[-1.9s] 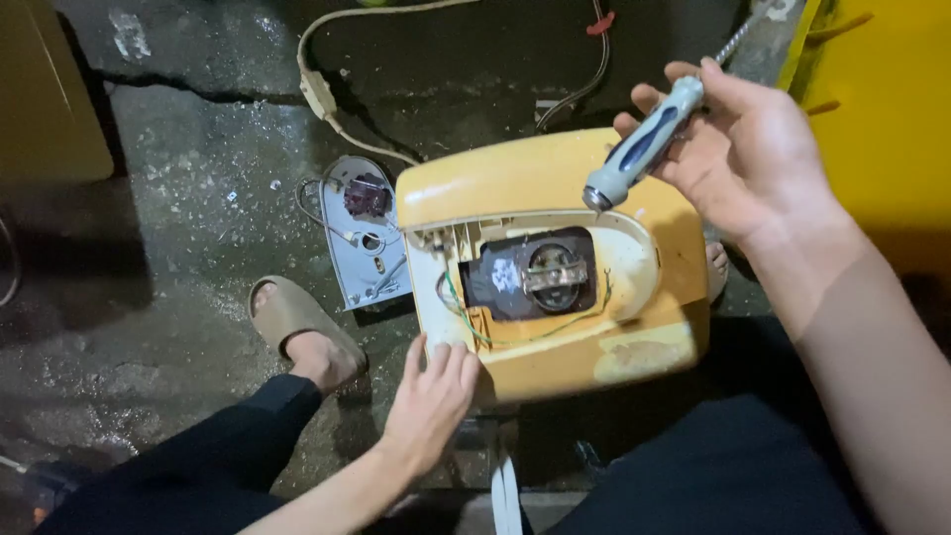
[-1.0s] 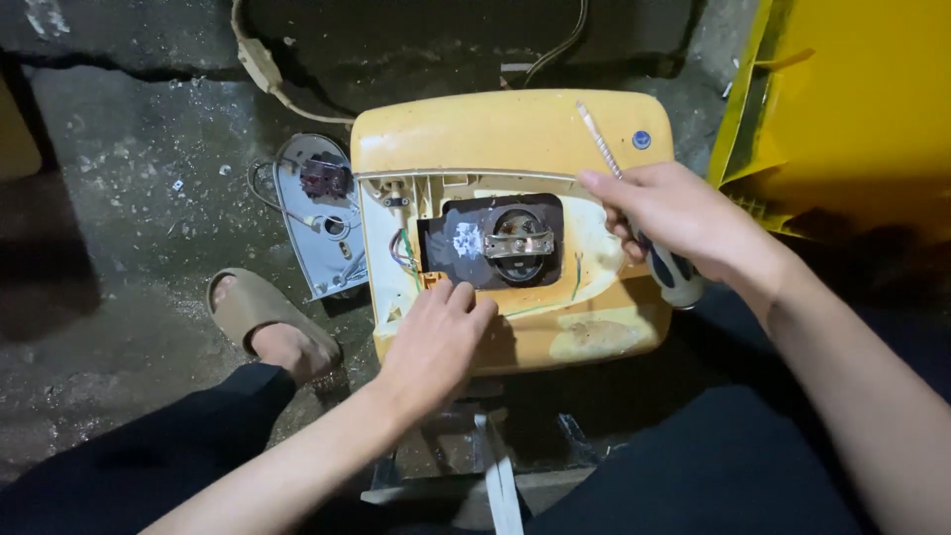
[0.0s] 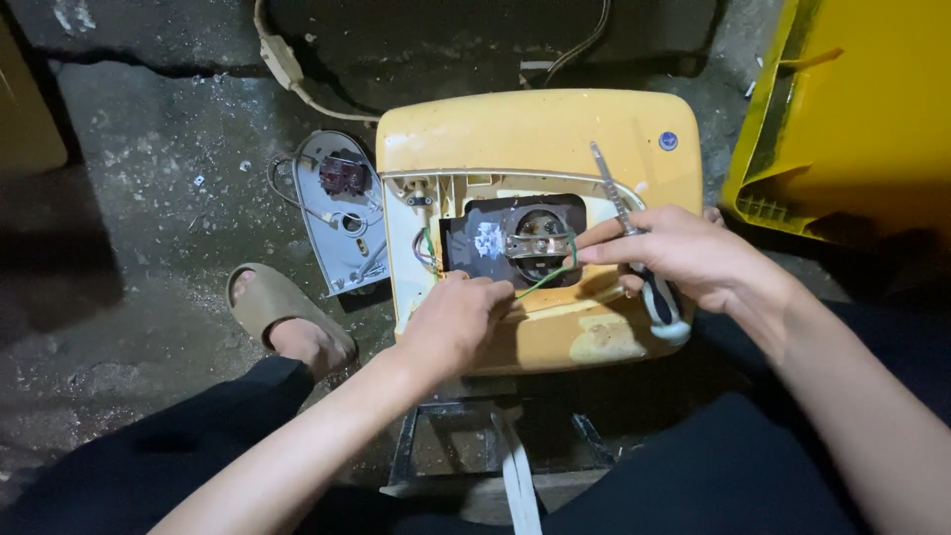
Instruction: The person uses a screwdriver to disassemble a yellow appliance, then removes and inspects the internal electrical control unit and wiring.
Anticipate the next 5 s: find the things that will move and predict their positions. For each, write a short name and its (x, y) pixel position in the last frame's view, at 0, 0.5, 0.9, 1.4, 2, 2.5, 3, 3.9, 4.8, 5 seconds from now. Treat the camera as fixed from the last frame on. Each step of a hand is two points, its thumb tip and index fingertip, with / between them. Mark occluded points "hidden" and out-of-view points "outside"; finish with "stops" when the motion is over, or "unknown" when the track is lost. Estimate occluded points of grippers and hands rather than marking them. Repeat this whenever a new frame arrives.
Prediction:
blue-grey handled screwdriver: (639, 256) (639, 263) (616, 252) (612, 247) (612, 236) (655, 201) (639, 199) (646, 186) stops
green ground wire: (541, 281) (550, 290) (547, 302) (548, 301) (543, 297) (518, 310) stops
left hand: (496, 306)/(506, 312) (501, 309)/(509, 302) (495, 312)/(510, 295) (499, 312)/(512, 304) (490, 315)/(499, 308) (429, 277)/(445, 277) (363, 286)/(365, 280) (377, 271)/(384, 266) (389, 272)/(386, 268) (386, 276)/(390, 272)
right hand: (584, 260)/(578, 249) (581, 255)/(582, 250) (584, 269)/(587, 257) (587, 266)/(588, 253) (577, 262)/(589, 261) (626, 99)/(636, 164) (646, 107)/(641, 192) (643, 107)/(630, 191) (636, 104)/(624, 186) (637, 98)/(623, 181)

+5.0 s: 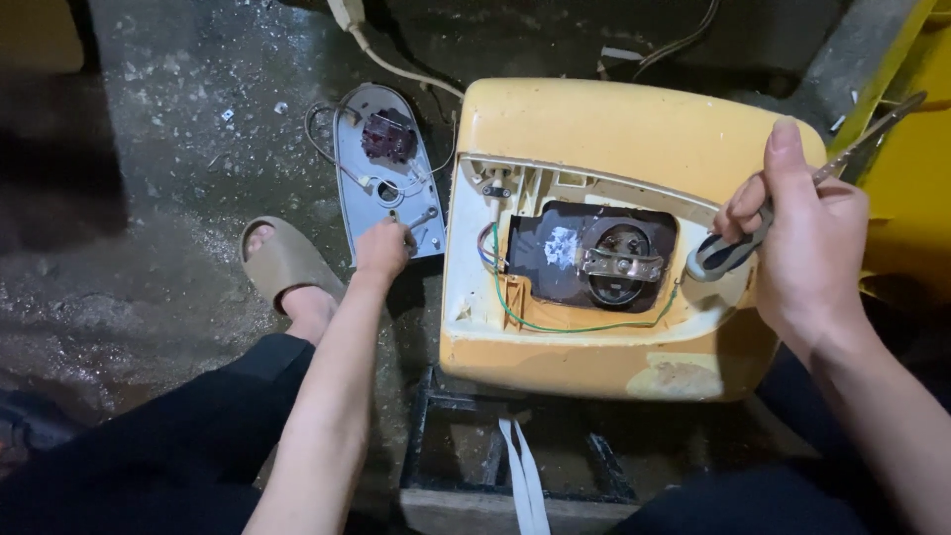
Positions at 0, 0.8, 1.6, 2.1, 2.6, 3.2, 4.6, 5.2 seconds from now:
blue-grey handled screwdriver: (761, 223) (770, 229) (764, 212) (799, 237) (839, 351) (775, 293) (735, 254) (749, 271)
dark maroon control unit: (388, 137) (388, 137) (391, 133) (369, 110) (645, 273) (632, 230) (576, 275) (593, 281)
left hand: (409, 253)/(412, 249) (416, 246)/(407, 241) (423, 146)/(355, 126) (389, 152)/(352, 76) (592, 316)/(647, 195) (627, 288)/(578, 177) (574, 326)/(528, 254) (601, 335)/(554, 254)
right hand: (783, 124)/(737, 216) (790, 123)/(743, 217) (791, 109)/(740, 203) (769, 138)/(723, 203) (734, 239)/(645, 216) (657, 234)/(637, 206) (710, 200)/(722, 190) (687, 204)/(703, 151)

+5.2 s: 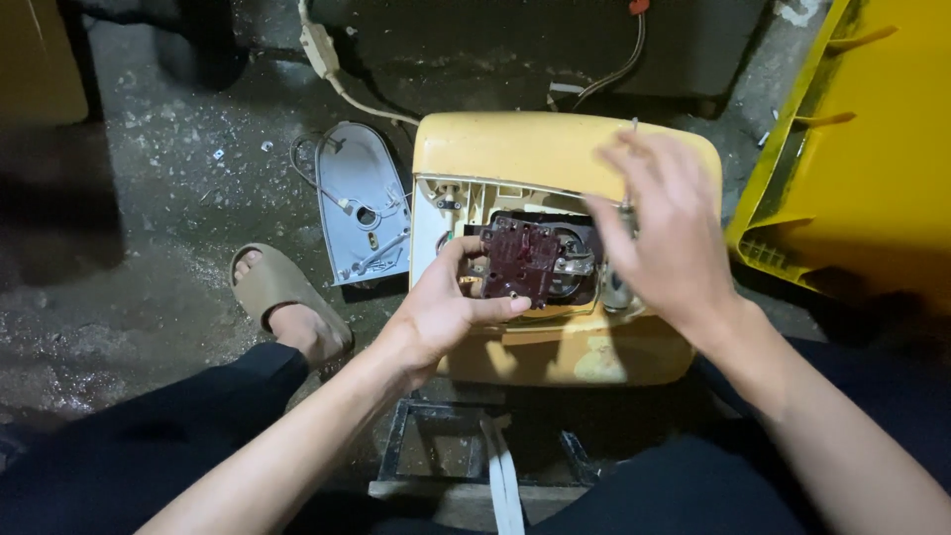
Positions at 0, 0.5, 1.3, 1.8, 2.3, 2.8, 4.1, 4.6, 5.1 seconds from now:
blue-grey handled screwdriver: (624, 238) (604, 206) stops
dark maroon control unit: (519, 262) (509, 258) (514, 249) (509, 246) (492, 259) (497, 262) (572, 207) (568, 186) (556, 220)
pink and white wire with connectors: (311, 183) (311, 183) (311, 183) (311, 183) (311, 183) (311, 183) (306, 155) (366, 171) (450, 271)
left hand: (530, 309)/(497, 249) (519, 303)/(486, 241) (519, 290)/(487, 228) (509, 294)/(477, 238) (500, 313)/(468, 254) (391, 231)/(383, 222) (297, 151)/(295, 124) (381, 175)/(401, 133) (459, 207)/(489, 178)
right hand: (589, 195)/(596, 152) (525, 262)/(526, 225) (534, 215)/(519, 233) (518, 228)/(510, 210) (486, 334)/(507, 205) (501, 315)/(504, 225) (591, 228)/(552, 186) (618, 213)/(563, 165) (600, 204)/(567, 185)

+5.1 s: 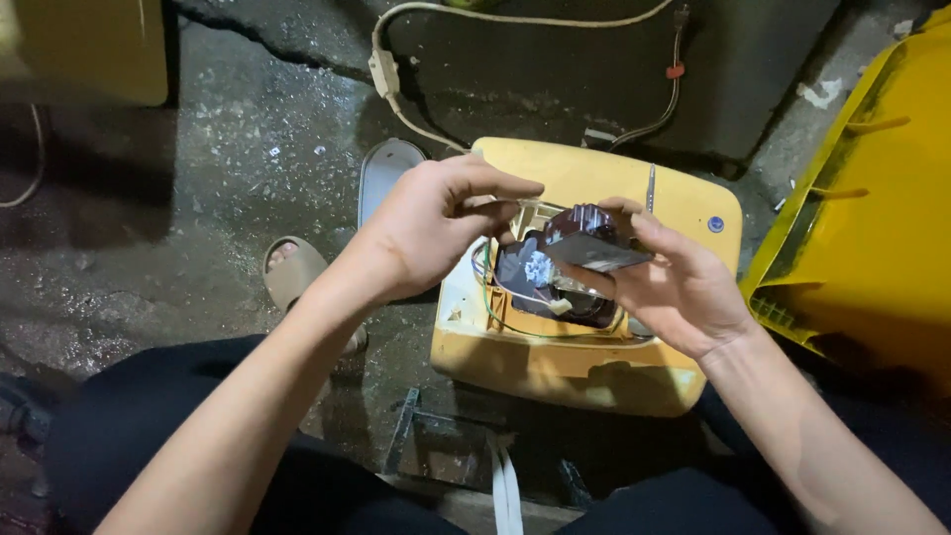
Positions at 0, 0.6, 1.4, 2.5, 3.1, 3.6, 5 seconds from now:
dark maroon control unit: (594, 238) (608, 220) (573, 240) (574, 231) (559, 237) (562, 252) (540, 263)
pink and white wire with connectors: (498, 267) (494, 215) (503, 223) (500, 217) (473, 161) (484, 186) (461, 130)
left hand: (510, 214)/(541, 192) (520, 228)/(531, 218) (521, 235)/(527, 218) (512, 214)/(496, 204) (506, 241)/(512, 223) (469, 187)/(444, 178) (521, 198)/(517, 177)
right hand: (637, 226)/(606, 209) (626, 229)/(586, 210) (565, 280)/(566, 201) (563, 271)/(566, 187) (555, 274)/(555, 192) (571, 287)/(556, 210) (559, 290)/(534, 240)

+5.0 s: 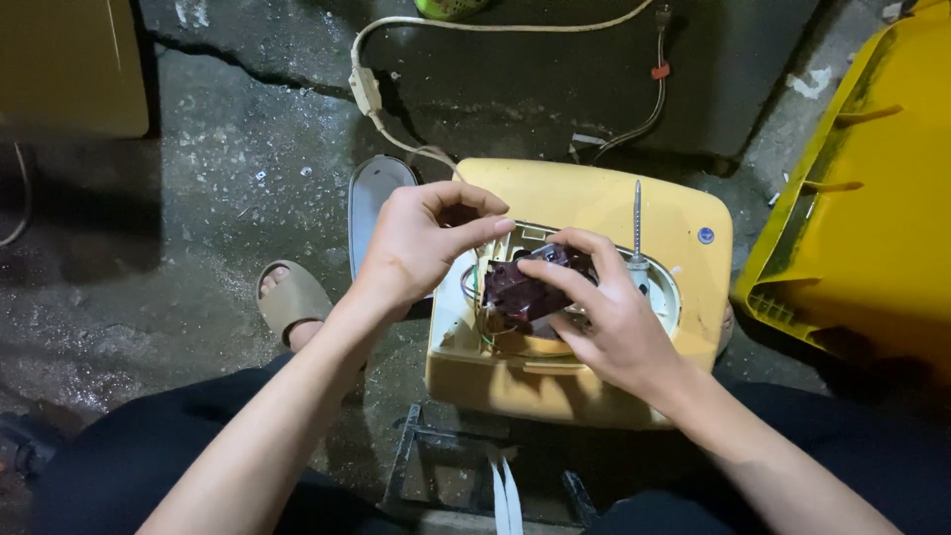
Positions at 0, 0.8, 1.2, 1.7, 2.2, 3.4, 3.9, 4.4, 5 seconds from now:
dark maroon control unit: (532, 287) (529, 289) (534, 278) (557, 244) (563, 243) (538, 262) (503, 303) (513, 288) (511, 291)
pink and white wire with connectors: (443, 160) (508, 108) (598, 191) (571, 146) (551, 156) (504, 167) (494, 165) (633, 185) (676, 182)
left hand: (509, 225)/(504, 202) (538, 233)/(535, 207) (525, 209)/(521, 170) (510, 237)/(503, 193) (519, 233)/(500, 205) (496, 182)/(466, 181) (499, 238)/(480, 206) (546, 225)/(534, 227) (534, 243)/(526, 236)
right hand: (553, 312)/(524, 266) (540, 310)/(535, 261) (541, 303)/(551, 236) (552, 284)/(578, 203) (547, 284)/(583, 211) (537, 294)/(551, 228) (519, 330)/(509, 285) (524, 314)/(540, 259) (524, 313)/(537, 258)

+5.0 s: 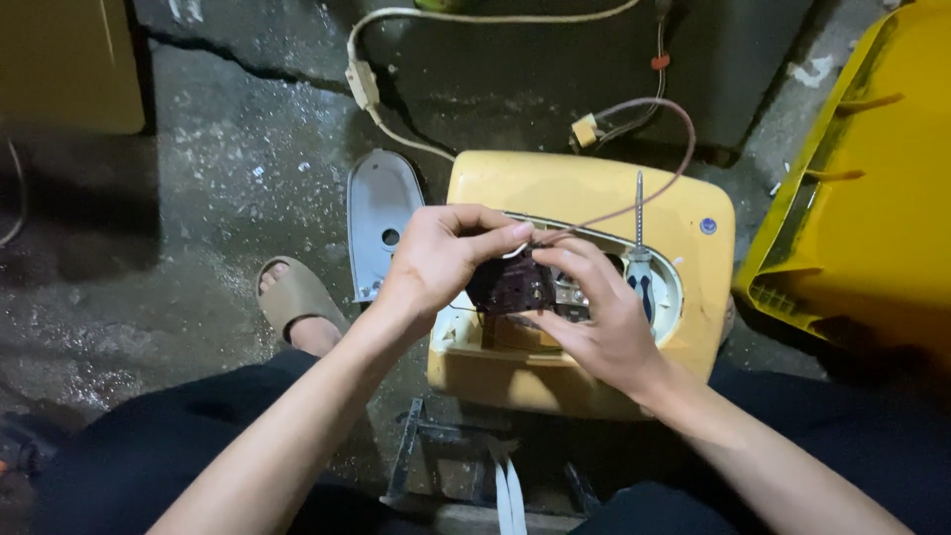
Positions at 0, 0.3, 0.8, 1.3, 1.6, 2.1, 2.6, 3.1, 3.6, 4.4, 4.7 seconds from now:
dark maroon control unit: (511, 284) (514, 288) (516, 286) (520, 279) (517, 280) (516, 280) (523, 269) (525, 269) (527, 276) stops
pink and white wire with connectors: (676, 171) (641, 142) (625, 125) (679, 195) (665, 233) (674, 209) (680, 215) (681, 215) (689, 207) (683, 203) (675, 161)
left hand: (533, 235)/(525, 229) (531, 230)/(527, 227) (538, 231)/(538, 228) (527, 227)/(531, 209) (522, 216)/(524, 210) (524, 217)/(522, 197) (531, 232)/(527, 211) (537, 234)/(536, 212) (538, 237)/(538, 220) (543, 286)/(532, 233) (543, 286)/(531, 236)
right hand: (524, 306)/(537, 250) (525, 313)/(540, 246) (519, 329)/(546, 233) (522, 318)/(548, 230) (523, 323)/(544, 231) (516, 324)/(543, 227) (525, 307)/(551, 212) (529, 306)/(549, 220) (532, 312)/(548, 221) (537, 320)/(543, 229) (541, 324)/(548, 228)

